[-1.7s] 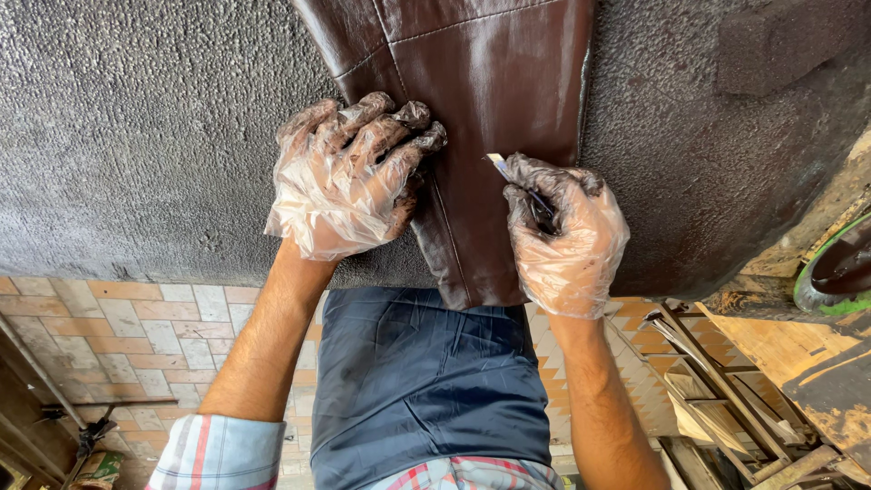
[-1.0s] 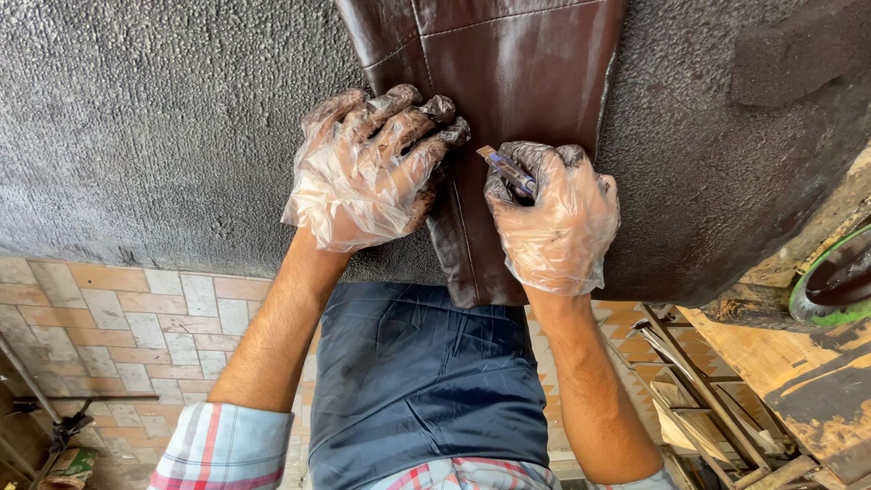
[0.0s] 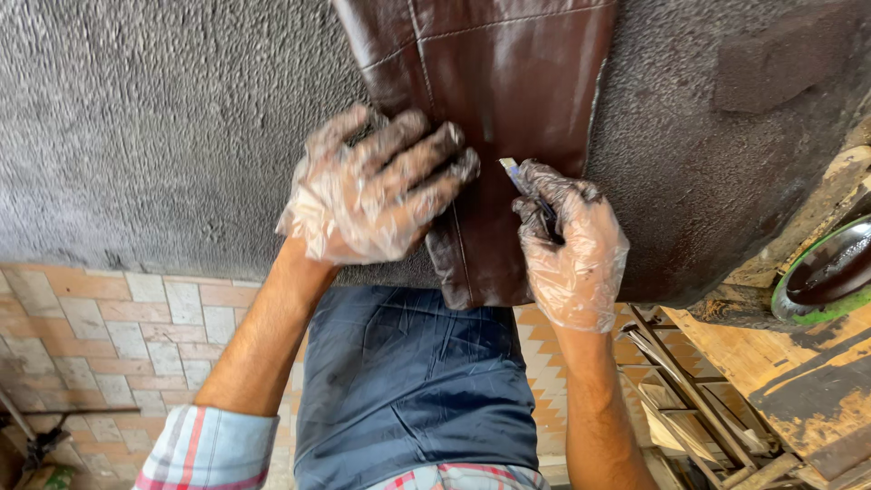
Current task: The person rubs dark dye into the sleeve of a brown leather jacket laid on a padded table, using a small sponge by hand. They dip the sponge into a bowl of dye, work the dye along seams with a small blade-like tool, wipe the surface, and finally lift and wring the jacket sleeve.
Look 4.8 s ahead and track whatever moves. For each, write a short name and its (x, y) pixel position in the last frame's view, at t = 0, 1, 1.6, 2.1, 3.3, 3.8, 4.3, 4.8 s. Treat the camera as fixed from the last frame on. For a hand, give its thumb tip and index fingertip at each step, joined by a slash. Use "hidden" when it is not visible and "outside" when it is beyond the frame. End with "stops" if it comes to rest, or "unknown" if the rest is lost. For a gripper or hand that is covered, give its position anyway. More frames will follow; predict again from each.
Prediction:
brown leather jacket: (493, 95) (540, 93) (530, 92) (530, 85) (519, 99) hidden hidden hidden
small blue utility knife: (523, 184) (524, 183) (519, 191) (526, 181) (504, 200) (667, 133) (671, 193) (671, 193)
dark dye-stained sponge: (781, 60) (781, 60) (781, 60) (781, 60) (781, 60) (781, 60) (803, 20) (493, 162)
left hand: (429, 199)/(462, 161) (444, 218)/(475, 171) (433, 229)/(473, 181) (439, 221)/(474, 172) (429, 227)/(466, 188) (427, 163)/(430, 92) (317, 263)/(298, 224) (288, 362)/(272, 334)
right hand: (532, 215)/(532, 172) (521, 211)/(528, 174) (525, 224)/(528, 184) (521, 214)/(531, 178) (511, 234)/(513, 192) (620, 177)/(656, 134) (759, 29)/(809, 42) (505, 170)/(486, 131)

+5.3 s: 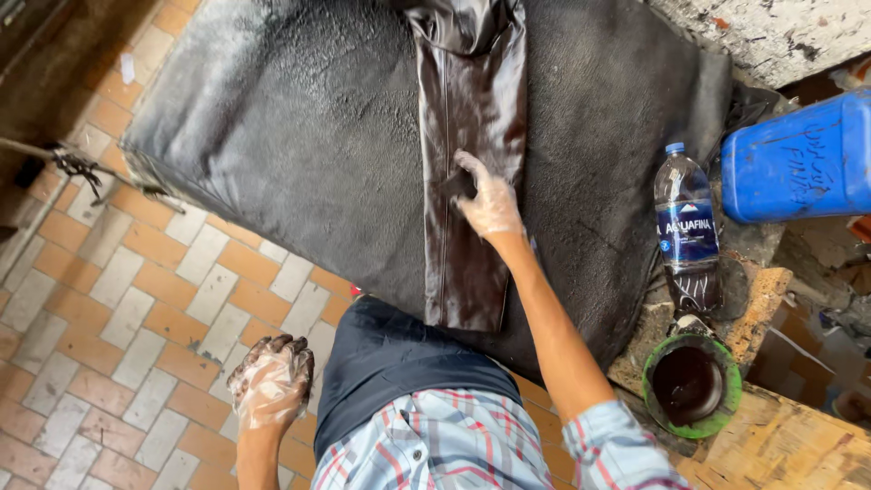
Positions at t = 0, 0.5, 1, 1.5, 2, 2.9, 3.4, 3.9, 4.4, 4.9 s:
brown leather jacket: (471, 116) (471, 116) outside outside (450, 38) outside outside outside outside outside
dark dye-stained sponge: (461, 185) (463, 202) (443, 214) (437, 255) (484, 324) (508, 107) (508, 95) (546, 196) (588, 308) (502, 349)
left hand: (302, 364)/(294, 346) (343, 262)/(342, 242) (328, 176)/(338, 158) (383, 149)/(417, 128) (378, 146)/(409, 116) (442, 67)/(460, 61) outside outside outside (256, 98)/(278, 81)
right hand: (464, 198)/(473, 157) (474, 220)/(474, 192) (451, 241)/(458, 216) (433, 289)/(452, 273) (488, 350)/(506, 345) (505, 135)/(516, 113) (504, 122)/(512, 115) (506, 288)/(519, 277) (567, 331)/(586, 318) (490, 372)/(492, 359)

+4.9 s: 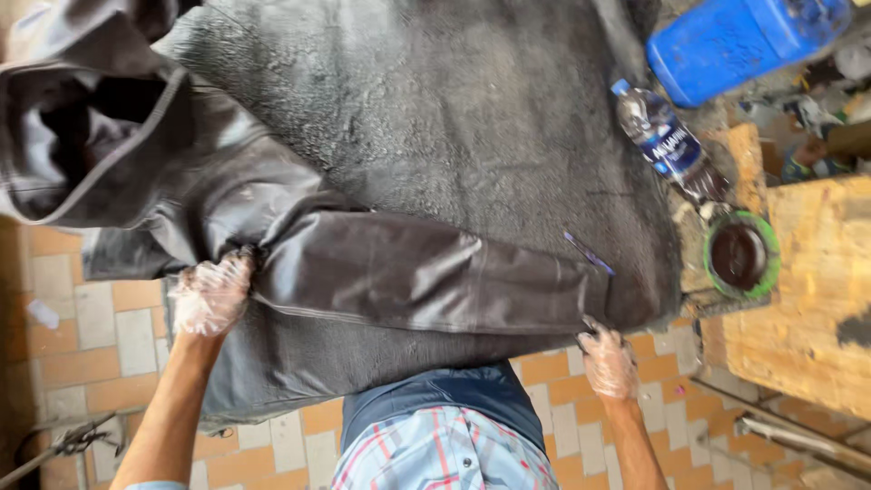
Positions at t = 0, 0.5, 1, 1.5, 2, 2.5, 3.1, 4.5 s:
brown leather jacket: (245, 204) (320, 225) (380, 277) (437, 285) (364, 271) (329, 257) (353, 264) (366, 265)
dark dye-stained sponge: (589, 333) (620, 357) (665, 347) (729, 272) (718, 277) (598, 339) (587, 334) (585, 318)
left hand: (236, 285)/(242, 255) (343, 268)/(346, 243) (525, 315)/(528, 273) (545, 321)/(543, 280) (427, 308)/(412, 268) (438, 304)/(446, 271) (438, 303)/(445, 272) (433, 273)/(438, 245)
right hand: (587, 354)/(580, 343) (605, 366)/(613, 344) (653, 354)/(665, 337) (731, 276)/(743, 266) (699, 279)/(712, 267) (594, 345)/(584, 325) (569, 348)/(568, 327) (585, 334)/(591, 320)

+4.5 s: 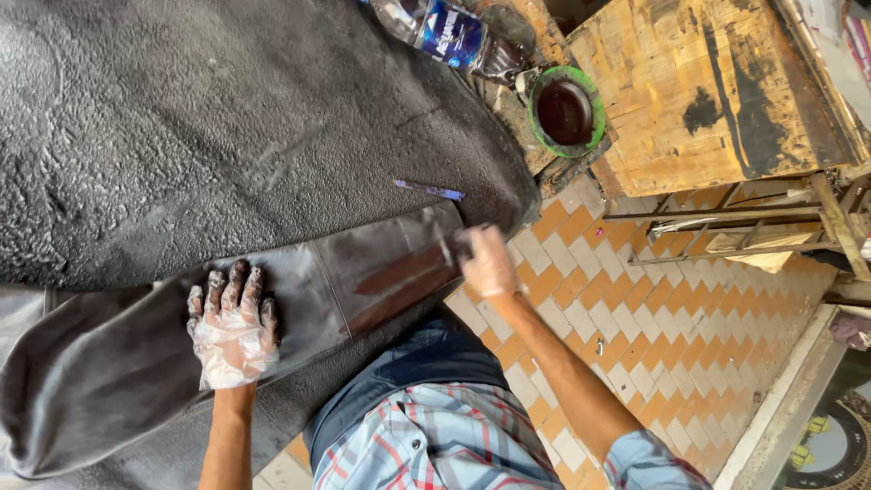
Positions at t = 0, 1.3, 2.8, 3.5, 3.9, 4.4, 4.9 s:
brown leather jacket: (177, 343) outside (65, 358) (45, 364) (62, 360) (67, 366) (82, 359)
dark dye-stained sponge: (457, 246) (394, 219) (395, 236) (332, 251) (378, 242) (428, 243) (445, 243)
right hand: (464, 261)/(463, 246) (409, 223)/(392, 213) (398, 231)/(387, 223) (363, 251)/(351, 241) (376, 262)/(373, 244) (422, 261)/(421, 244) (437, 261)/(439, 240)

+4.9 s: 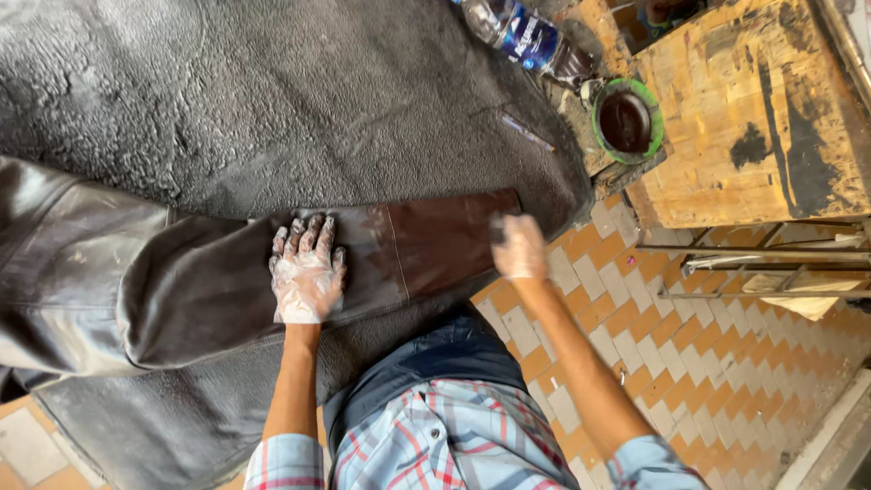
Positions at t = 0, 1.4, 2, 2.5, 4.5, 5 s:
brown leather jacket: (177, 279) (203, 292) (120, 261) (132, 273) (276, 281) (116, 275)
dark dye-stained sponge: (498, 233) (510, 181) (346, 206) (292, 215) (629, 124) (540, 169)
left hand: (340, 253)/(329, 221) (330, 255)/(323, 231) (163, 278)/(136, 252) (195, 225)/(180, 225) unknown
right hand: (488, 250)/(493, 229) (496, 190)/(491, 175) (365, 214)/(358, 199) (314, 219)/(303, 210) (618, 128)/(629, 115) (528, 162)/(538, 160)

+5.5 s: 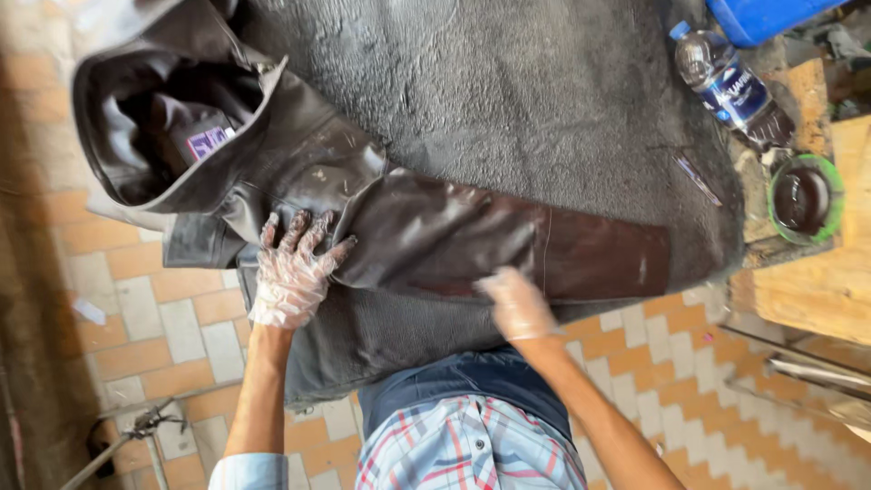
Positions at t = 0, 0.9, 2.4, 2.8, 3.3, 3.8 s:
brown leather jacket: (313, 184) (352, 202) (320, 191) (354, 192) (370, 187) (382, 182)
dark dye-stained sponge: (487, 289) (477, 307) (572, 271) (462, 284) (414, 276) (387, 280)
left hand: (318, 265)/(348, 242) (334, 273)/(357, 250) (326, 269)/(347, 241) (335, 254)/(356, 231) (344, 246)/(364, 224) (346, 236)/(348, 212)
right hand: (493, 294)/(487, 287) (499, 316)/(494, 300) (564, 276)/(569, 269) (457, 295)/(444, 275) (407, 290)/(392, 268) (398, 292)/(392, 275)

